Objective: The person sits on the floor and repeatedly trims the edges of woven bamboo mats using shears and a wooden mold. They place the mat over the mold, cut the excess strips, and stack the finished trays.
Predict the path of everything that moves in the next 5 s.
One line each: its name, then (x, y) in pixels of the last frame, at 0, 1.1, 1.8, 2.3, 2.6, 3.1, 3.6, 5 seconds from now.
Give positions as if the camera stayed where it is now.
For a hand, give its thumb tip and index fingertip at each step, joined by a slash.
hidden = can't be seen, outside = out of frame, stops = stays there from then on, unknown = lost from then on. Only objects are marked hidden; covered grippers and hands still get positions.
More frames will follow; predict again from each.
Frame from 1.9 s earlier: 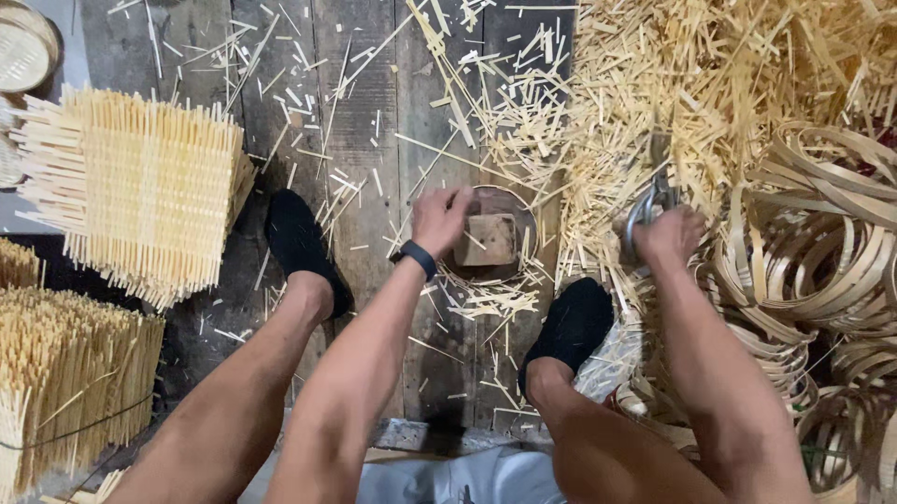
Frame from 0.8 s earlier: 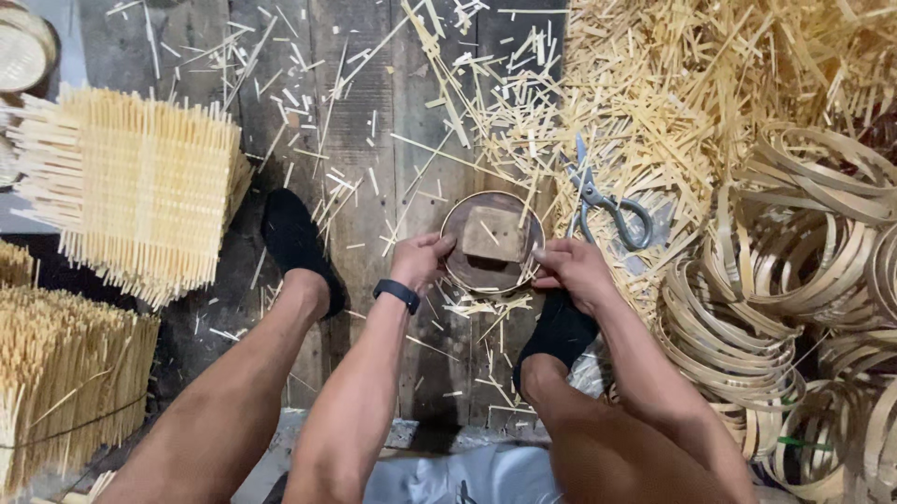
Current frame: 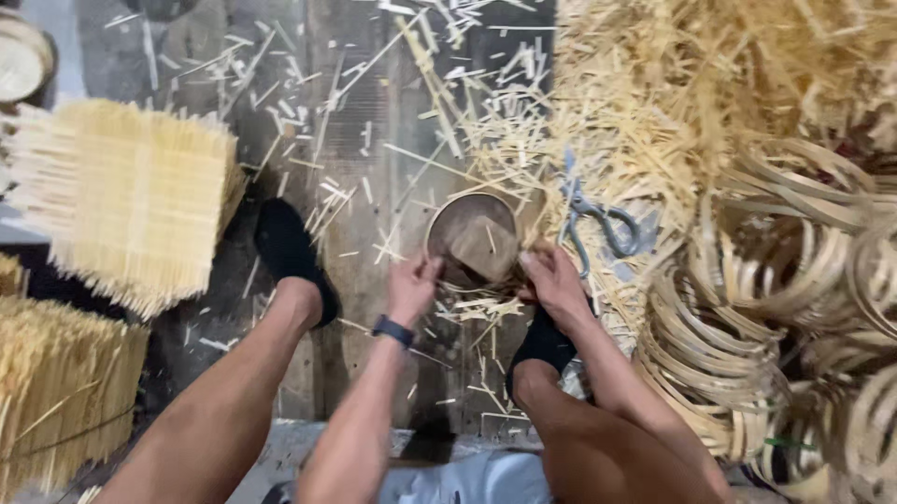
round wooden mold with block handle: (475, 242) (527, 263) (460, 228) hidden hidden hidden hidden hidden
round woven bamboo tray: (472, 242) outside hidden hidden hidden hidden hidden hidden
woven bamboo mat: (133, 199) (133, 199) (103, 206) (392, 194) (450, 228) (458, 221) (465, 216) (465, 216)
left hand: (445, 261)/(446, 255) (461, 218)/(469, 229) (219, 231)/(155, 213) (402, 254)/(411, 228) (450, 288)/(443, 248) (404, 230)/(388, 211) (355, 193)/(331, 178) (470, 244)/(525, 328)
right hand: (517, 260)/(525, 249) (564, 274)/(543, 264) (538, 248)/(532, 254) (537, 234)/(516, 232) (509, 235)/(516, 219) (541, 224)/(565, 201) outside (500, 370)/(494, 356)

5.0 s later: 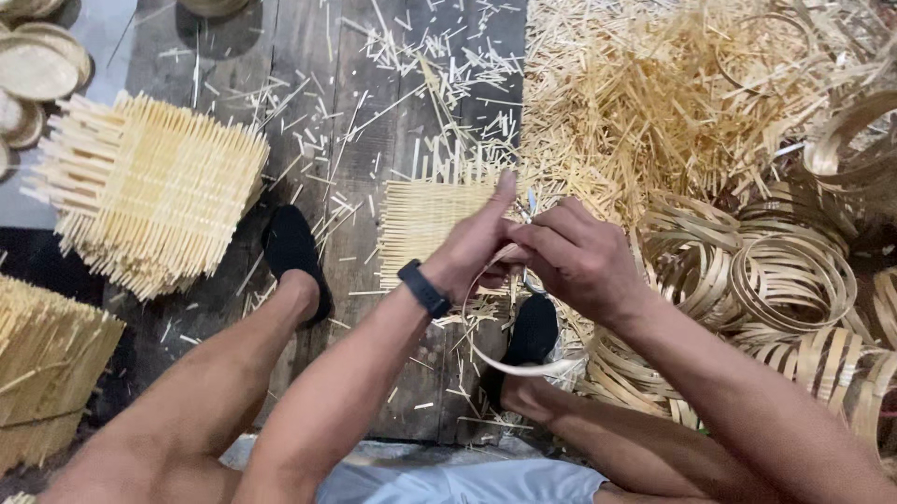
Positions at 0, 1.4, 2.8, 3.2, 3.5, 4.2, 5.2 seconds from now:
woven bamboo mat: (442, 231) (442, 231) (442, 231) (442, 231) (447, 235) (445, 236) (464, 253)
thin bamboo hoop: (521, 319) (460, 234) (445, 240) (449, 242) (448, 243) (446, 239) (463, 253)
left hand: (495, 178)/(523, 244) (409, 188)/(415, 195) (403, 235)/(394, 229) (404, 235)/(395, 230) (416, 217)/(408, 214) (445, 198)/(443, 203) (442, 276)/(459, 266)
right hand: (516, 248)/(516, 230) (513, 220)/(513, 218) (488, 234)/(493, 227) (488, 236)/(489, 231) (465, 251)/(477, 230) (454, 205)/(455, 192) (558, 284)/(577, 264)

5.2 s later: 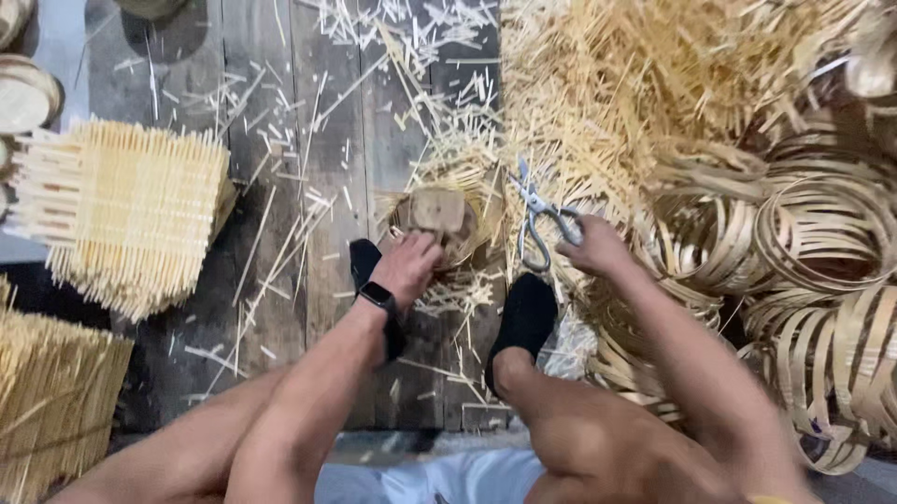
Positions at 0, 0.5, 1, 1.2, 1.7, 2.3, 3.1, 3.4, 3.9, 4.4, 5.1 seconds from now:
large metal shears: (537, 210) (578, 217) (616, 118) (591, 129) (494, 229) (527, 229) (511, 214) (523, 218) (526, 221) (513, 215) (516, 217)
woven bamboo mat: (442, 231) (427, 215) (427, 216) (427, 216) (437, 217) (441, 208) (450, 220) (447, 226) (437, 218) stops
thin bamboo hoop: (442, 231) (427, 216) (427, 216) (427, 216) (437, 217) (441, 208) (450, 220) (447, 226) (437, 218) stops
left hand: (423, 257)/(439, 245) (451, 243)/(415, 193) (447, 247)/(408, 199) (447, 251)/(413, 198) (432, 253)/(432, 192) (456, 236)/(437, 191) (456, 248)/(462, 201) (447, 255)/(465, 210) (465, 242)/(427, 190) (460, 253)/(437, 188) (458, 249)/(462, 198)
right hand: (559, 249)/(582, 224) (566, 254)/(578, 263) (583, 164)/(609, 172) (575, 140)/(585, 159) (485, 240)/(491, 255) (519, 256)/(543, 256) (530, 235)/(549, 226) (530, 237)/(556, 222) (535, 232)/(559, 226) (530, 230)/(548, 220) (520, 238)/(543, 232)

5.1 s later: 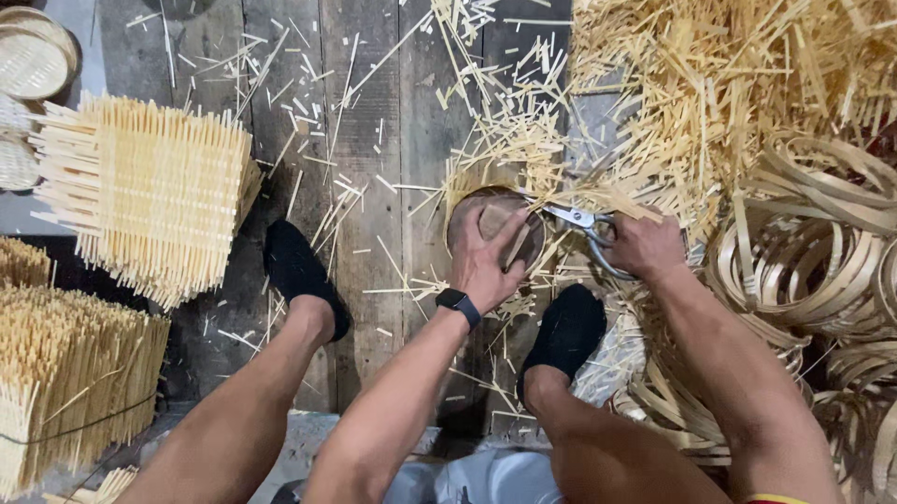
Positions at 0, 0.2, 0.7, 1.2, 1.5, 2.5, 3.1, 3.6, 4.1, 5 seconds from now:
large metal shears: (586, 223) (572, 220) (579, 229) (623, 225) (629, 251) (573, 222) (588, 224) (613, 207) (650, 200) (650, 200)
round wooden mold with block handle: (496, 231) (496, 236) (498, 232) (503, 228) (491, 233) (504, 234) (495, 235) (502, 240) (510, 257) (513, 252)
woven bamboo mat: (496, 231) (496, 236) (498, 232) (503, 228) (492, 230) (505, 234) (495, 235) (502, 239) (510, 251) (513, 252)
thin bamboo hoop: (496, 231) (496, 236) (498, 232) (503, 228) (492, 230) (505, 234) (495, 235) (502, 239) (514, 245) (513, 252)
left hand: (514, 266)/(523, 210) (510, 267)/(530, 218) (515, 262)/(528, 214) (536, 252)/(520, 198) (595, 226)/(585, 190) (536, 265)/(515, 208) (510, 282)/(527, 233) (508, 254)/(502, 207) (502, 211)/(499, 199) (470, 247)/(461, 243)
right hand: (587, 247)/(616, 239) (579, 247)/(610, 228) (589, 253)/(621, 247) (615, 258)/(600, 263) (641, 297)/(580, 294) (587, 242)/(616, 222) (597, 239)/(625, 224) (616, 231)/(638, 234) (565, 243)/(571, 229) (560, 252)/(562, 258)

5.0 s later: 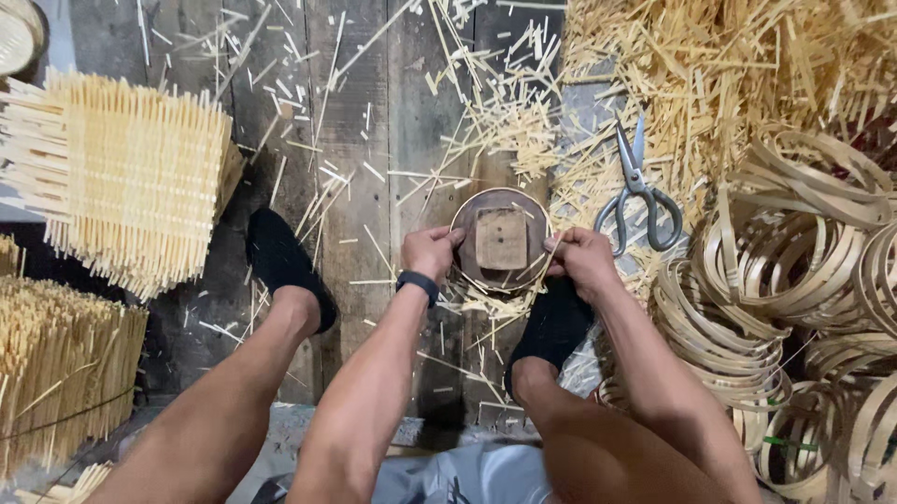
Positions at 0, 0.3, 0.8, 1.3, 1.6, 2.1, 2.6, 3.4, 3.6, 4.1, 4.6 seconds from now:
round wooden mold with block handle: (500, 239) (498, 231) (527, 243) (516, 244) (555, 243) (552, 256) (456, 222) (472, 287) hidden hidden hidden
woven bamboo mat: (500, 239) (498, 231) (510, 224) (499, 217) (429, 221) outside hidden hidden hidden hidden hidden
thin bamboo hoop: (500, 239) (498, 231) (510, 224) (499, 217) (429, 221) outside hidden hidden hidden hidden hidden
woven bamboo mat: (123, 179) (123, 179) (123, 179) (123, 179) (123, 179) (123, 179) (123, 179) (407, 190) (463, 223) (469, 219) (465, 216)
left hand: (457, 234)/(448, 231) (477, 263)/(479, 256) (497, 249)/(491, 229) (471, 208)/(477, 199) (380, 209)/(380, 203) (395, 154)/(399, 152) (390, 192)/(371, 178) (400, 249)/(416, 228) (461, 304)/(468, 267) (414, 226)/(408, 212) (398, 206)/(360, 185)
right hand: (548, 240)/(549, 246) (533, 259)/(530, 258) (523, 251)/(549, 220) (516, 259)/(534, 228) (584, 262)/(572, 226) (585, 269)/(576, 230) (509, 238)/(509, 227) (547, 218)/(522, 219) (518, 231)/(524, 216) (519, 225)/(527, 213) (733, 247)/(769, 236)

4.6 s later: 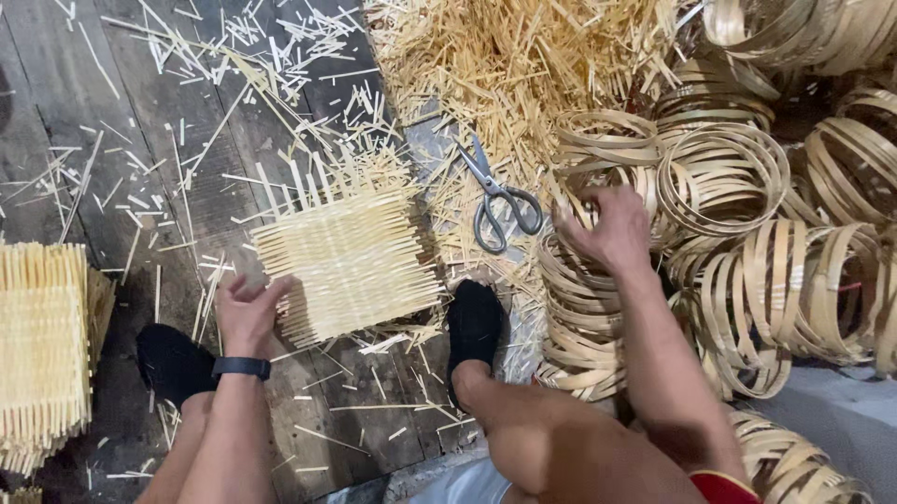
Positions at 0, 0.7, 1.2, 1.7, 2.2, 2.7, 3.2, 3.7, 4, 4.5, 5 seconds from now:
woven bamboo mat: (346, 263) (346, 263) (346, 263) (346, 263) (346, 263) (346, 263) (346, 263) (346, 263) (346, 263) (334, 273) (335, 246)
thin bamboo hoop: (596, 210) (480, 355) (421, 427) (336, 318) (333, 314) (333, 286) (350, 268) (349, 266) (352, 264) (350, 275) (353, 259)
left hand: (286, 283)/(244, 276) (418, 298)/(438, 274) (290, 276)/(346, 347) (204, 280)/(238, 291) (233, 264)/(254, 294) (233, 259)/(256, 280) (299, 275)/(292, 266) (302, 275)/(292, 271) (305, 273)/(291, 269) (305, 258)/(294, 252) (318, 221)/(325, 221)
right hand: (561, 220)/(580, 202) (471, 305)/(486, 254) (355, 356)/(354, 345) (404, 228)/(402, 276) (393, 225)/(402, 266) (388, 219)/(394, 248) (392, 244)/(397, 230) (392, 240)/(395, 229) (395, 242)/(399, 233) (368, 276)/(372, 241) (342, 316)/(330, 277)

